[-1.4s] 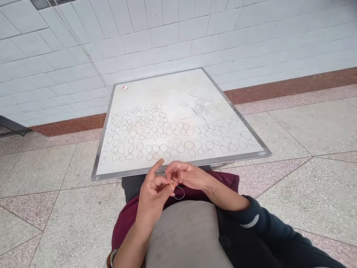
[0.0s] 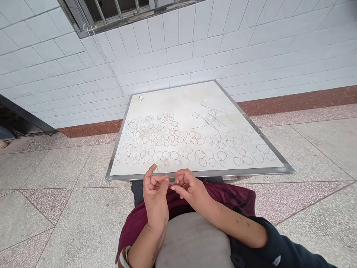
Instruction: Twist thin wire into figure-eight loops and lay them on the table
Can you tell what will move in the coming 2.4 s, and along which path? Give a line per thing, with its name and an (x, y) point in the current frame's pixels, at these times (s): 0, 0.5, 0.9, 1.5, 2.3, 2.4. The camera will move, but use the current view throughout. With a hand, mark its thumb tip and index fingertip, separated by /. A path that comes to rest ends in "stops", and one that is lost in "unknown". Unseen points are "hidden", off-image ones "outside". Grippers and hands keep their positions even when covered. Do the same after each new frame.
thin wire figure-eight loop: (169, 181) (169, 182) (174, 179) (177, 181) (178, 187) (177, 186)
left hand: (166, 177)/(155, 167) (167, 176)/(158, 169) (172, 179)/(159, 164) (172, 181)/(163, 167) (174, 184)/(166, 170) (174, 184)/(166, 169)
right hand: (171, 188)/(175, 178) (168, 189)/(171, 181) (176, 183)/(177, 177) (180, 175)/(176, 177) stops

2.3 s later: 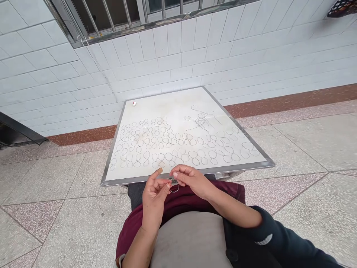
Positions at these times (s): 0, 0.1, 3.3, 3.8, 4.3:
thin wire figure-eight loop: (173, 185) (173, 184) (172, 118) stops
thin wire strand: (189, 118) (189, 118) (188, 117) (193, 108) (192, 107)
right hand: (174, 173)/(171, 176) (173, 172)/(171, 176) (191, 119)/(192, 117) (194, 111)/(194, 111) (197, 112)/(196, 115)

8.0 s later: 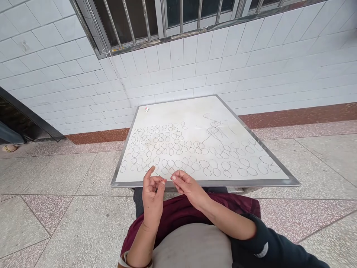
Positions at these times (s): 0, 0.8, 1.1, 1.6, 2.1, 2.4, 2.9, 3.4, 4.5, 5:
thin wire strand: (168, 179) (171, 184) (172, 185) (174, 185) (177, 182) (178, 180) (172, 182) (168, 182) (165, 175) (165, 175)
left hand: (164, 180)/(154, 167) (174, 189)/(166, 173) (174, 189)/(166, 174) (176, 189)/(168, 175) (178, 190)/(170, 176) (177, 189)/(168, 174) (162, 189)/(161, 171) (157, 183)/(161, 168) (158, 173)/(148, 164) (158, 173)/(149, 165)
right hand: (171, 177)/(173, 182) (172, 185)/(173, 184) (172, 187)/(172, 182) (174, 178)/(178, 177) (180, 169)/(182, 170) (183, 169)/(182, 169) (180, 179)/(180, 182) (180, 180)/(177, 183) (170, 171)/(169, 172) (170, 171)/(170, 172)

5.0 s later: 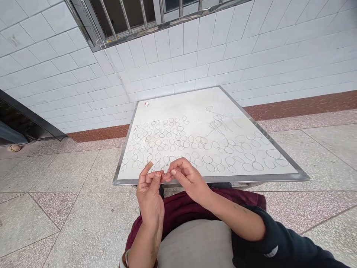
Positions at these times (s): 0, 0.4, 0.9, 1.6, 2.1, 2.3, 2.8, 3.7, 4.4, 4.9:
thin wire strand: (166, 174) (166, 174) (165, 173) (166, 175) (169, 176) (170, 175) (169, 178) (172, 180) (169, 180) (168, 180)
left hand: (159, 172)/(150, 163) (158, 172)/(150, 163) (157, 171)/(148, 164) (162, 174)/(152, 162) (169, 176)/(159, 161) (169, 175)/(160, 160) (170, 177)/(161, 160) (172, 181)/(164, 163) (169, 189)/(166, 166) (161, 180)/(155, 169)
right hand: (172, 171)/(171, 171) (171, 170)/(172, 171) (171, 171)/(173, 173) (171, 174)/(170, 179) (173, 171)/(173, 175) (173, 170)/(173, 173) (174, 178)/(170, 173) (185, 182)/(169, 174) (171, 177)/(171, 179) (173, 174)/(174, 174)

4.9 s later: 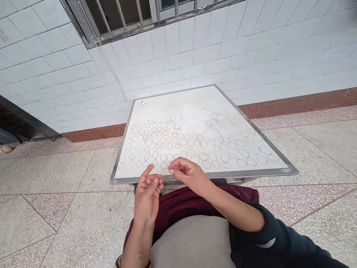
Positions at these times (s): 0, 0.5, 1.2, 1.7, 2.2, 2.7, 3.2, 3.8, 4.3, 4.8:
thin wire strand: (165, 176) (166, 188) (164, 183) (164, 182) (167, 181) (171, 177) (172, 178) (174, 179) (174, 183) (174, 185)
left hand: (157, 177)/(152, 166) (164, 180)/(159, 167) (160, 177)/(150, 165) (162, 179)/(150, 166) (165, 179)/(153, 165) (165, 178)/(160, 166) (168, 178)/(163, 167) (168, 177)/(164, 167) (167, 181)/(162, 169) (170, 188)/(163, 172)
right hand: (169, 171)/(170, 171) (167, 173)/(165, 173) (165, 181)/(166, 181) (164, 180)/(166, 182) (167, 180)/(169, 183) (171, 174)/(174, 175) (171, 176)/(174, 180) stops

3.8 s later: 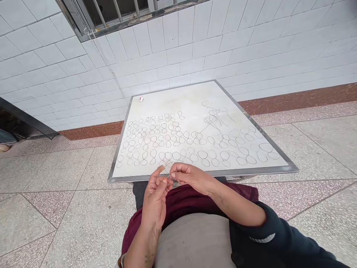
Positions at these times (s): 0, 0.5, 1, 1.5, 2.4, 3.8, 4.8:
thin wire strand: (172, 179) (172, 184) (172, 185) (172, 185) (171, 190) (173, 194) (181, 194)
left hand: (166, 178)/(162, 167) (165, 182)/(160, 169) (168, 188)/(160, 172) (167, 187)/(159, 170) (166, 183)/(157, 170) (172, 185)/(161, 172) (180, 184)/(163, 169)
right hand: (170, 175)/(173, 178) (169, 176)/(173, 179) (169, 177)/(173, 180) (170, 176)/(173, 179) (169, 182)/(170, 189) (176, 176)/(171, 182) (185, 176)/(168, 175)

